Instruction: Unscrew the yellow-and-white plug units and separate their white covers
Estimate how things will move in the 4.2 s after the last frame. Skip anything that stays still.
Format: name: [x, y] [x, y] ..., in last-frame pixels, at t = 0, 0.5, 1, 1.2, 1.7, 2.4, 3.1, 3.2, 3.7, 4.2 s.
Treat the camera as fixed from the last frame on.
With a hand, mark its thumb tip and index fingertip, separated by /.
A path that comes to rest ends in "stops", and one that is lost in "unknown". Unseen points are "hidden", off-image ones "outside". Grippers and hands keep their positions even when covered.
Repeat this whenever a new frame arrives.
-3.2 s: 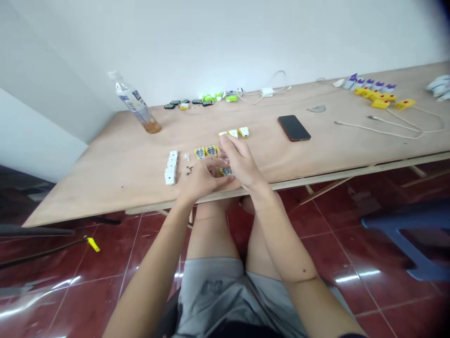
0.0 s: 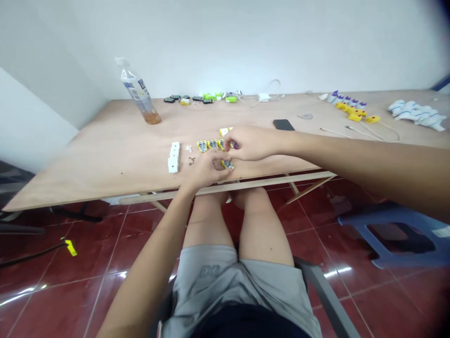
purple-handled screwdriver: [233, 147] [229, 149] [225, 151] [225, 154] [225, 149] [235, 146] [237, 155] [238, 156] [242, 139] [240, 142]

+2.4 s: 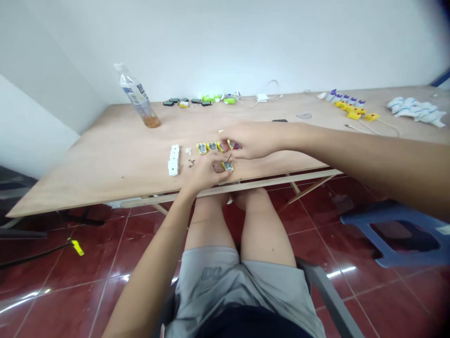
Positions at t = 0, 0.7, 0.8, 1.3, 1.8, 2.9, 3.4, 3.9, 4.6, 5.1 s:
purple-handled screwdriver: [234, 147] [236, 156] [237, 157] [241, 140] [238, 144] [236, 142] [232, 141] [231, 141] [232, 136] [237, 159]
left hand: [230, 171]/[235, 163] [227, 168]/[228, 169] stops
right hand: [230, 157]/[227, 155] [230, 169]/[222, 157] [230, 168]/[222, 158] [244, 136]/[239, 145] [228, 138]/[233, 150] [225, 137]/[232, 149] [227, 144]/[223, 146] [227, 150]/[224, 149] [228, 141]/[222, 133] [231, 170]/[222, 156]

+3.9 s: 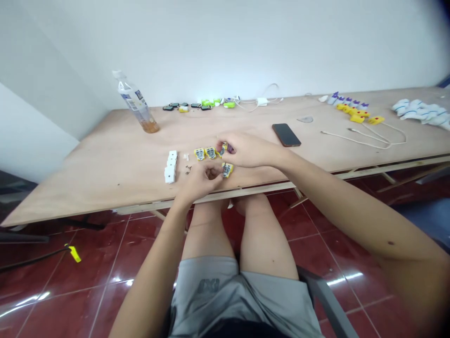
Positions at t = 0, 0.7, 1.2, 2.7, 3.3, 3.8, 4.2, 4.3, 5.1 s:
purple-handled screwdriver: [229, 148] [229, 143] [236, 166] [203, 172] [203, 175] [203, 175] [203, 174] [203, 174] [216, 155]
left hand: [225, 176]/[225, 177] [222, 176]/[226, 176] [226, 174]/[226, 177] [184, 170]/[186, 172] [188, 172]/[191, 173] [187, 171]/[189, 171] [189, 172]/[189, 172] [188, 172]/[189, 171] [181, 159]/[182, 164]
right hand: [225, 158]/[221, 156] [225, 149]/[219, 141] [229, 178]/[220, 163] [189, 166]/[188, 169] [192, 169]/[191, 172] [191, 171]/[188, 171] [191, 169]/[188, 172] [191, 169]/[187, 172] [203, 150]/[211, 158]

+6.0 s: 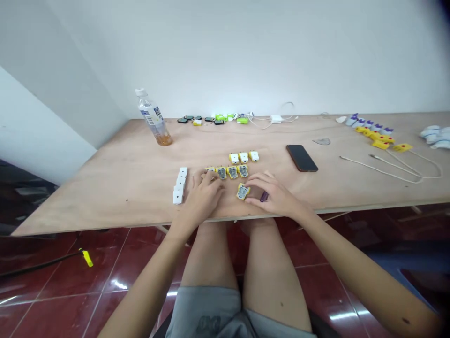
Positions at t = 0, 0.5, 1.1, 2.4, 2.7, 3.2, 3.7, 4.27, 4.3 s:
purple-handled screwdriver: [264, 196] [276, 192] [270, 180] [273, 164] [285, 196] [254, 203] [288, 173] [250, 166] [250, 166]
open yellow plug body: [243, 192] [259, 186] [257, 171] stops
yellow plug with white cover: [254, 156] [254, 156] [254, 156] [264, 160] [271, 186] [239, 194] stops
left hand: [223, 189]/[224, 192] [201, 158]/[197, 159] [199, 173]/[199, 170] [181, 155]/[181, 158] [181, 155]/[181, 159] [178, 154]/[178, 158] [169, 145]/[164, 141] [240, 204]/[239, 185] [241, 205]/[241, 185]
right hand: [246, 201]/[243, 190] [260, 192]/[257, 184] [261, 176]/[253, 168] [265, 163]/[262, 161] [271, 191]/[270, 184] [242, 200]/[239, 195] [277, 162]/[262, 172] [255, 150]/[247, 168] [255, 149]/[247, 167]

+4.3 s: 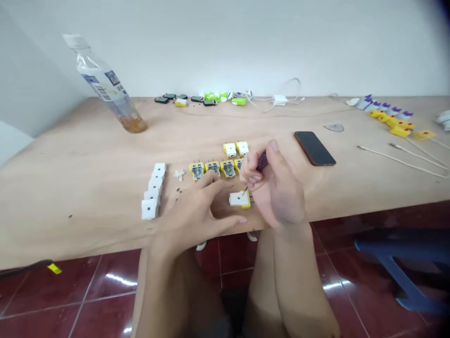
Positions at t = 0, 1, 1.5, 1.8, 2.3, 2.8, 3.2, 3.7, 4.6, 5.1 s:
purple-handled screwdriver: [260, 165] [243, 177] [249, 177] [253, 178] [259, 178] [260, 172] [260, 169] [266, 169] [271, 166] [262, 172]
yellow plug with white cover: [240, 199] [238, 200] [236, 200] [239, 199] [243, 197] [246, 199] stops
left hand: [241, 217]/[240, 187] [242, 206]/[236, 199] [240, 204]/[236, 199] unknown
right hand: [272, 136]/[254, 166] [252, 156]/[235, 189] [248, 160]/[234, 191] [240, 170]/[246, 209] [261, 152]/[258, 192] [249, 168]/[272, 209] [249, 159]/[239, 166] [248, 169]/[268, 169] [255, 160]/[258, 152] [254, 171]/[256, 166]

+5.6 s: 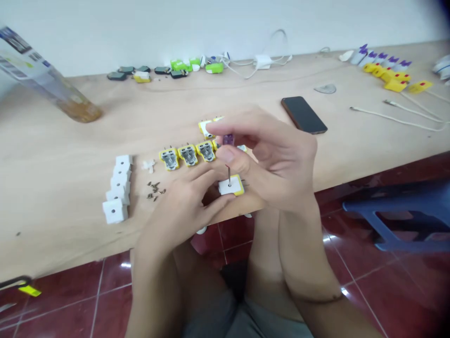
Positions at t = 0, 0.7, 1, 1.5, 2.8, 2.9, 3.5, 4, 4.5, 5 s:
right hand: [222, 149]/[208, 129] [223, 147]/[213, 131] [220, 155]/[200, 136] [225, 155]/[208, 135] [236, 150]/[196, 129] [237, 152]/[198, 131] [232, 159]/[207, 126] [233, 162]/[213, 138] [225, 166]/[209, 113] [232, 164]/[215, 135]

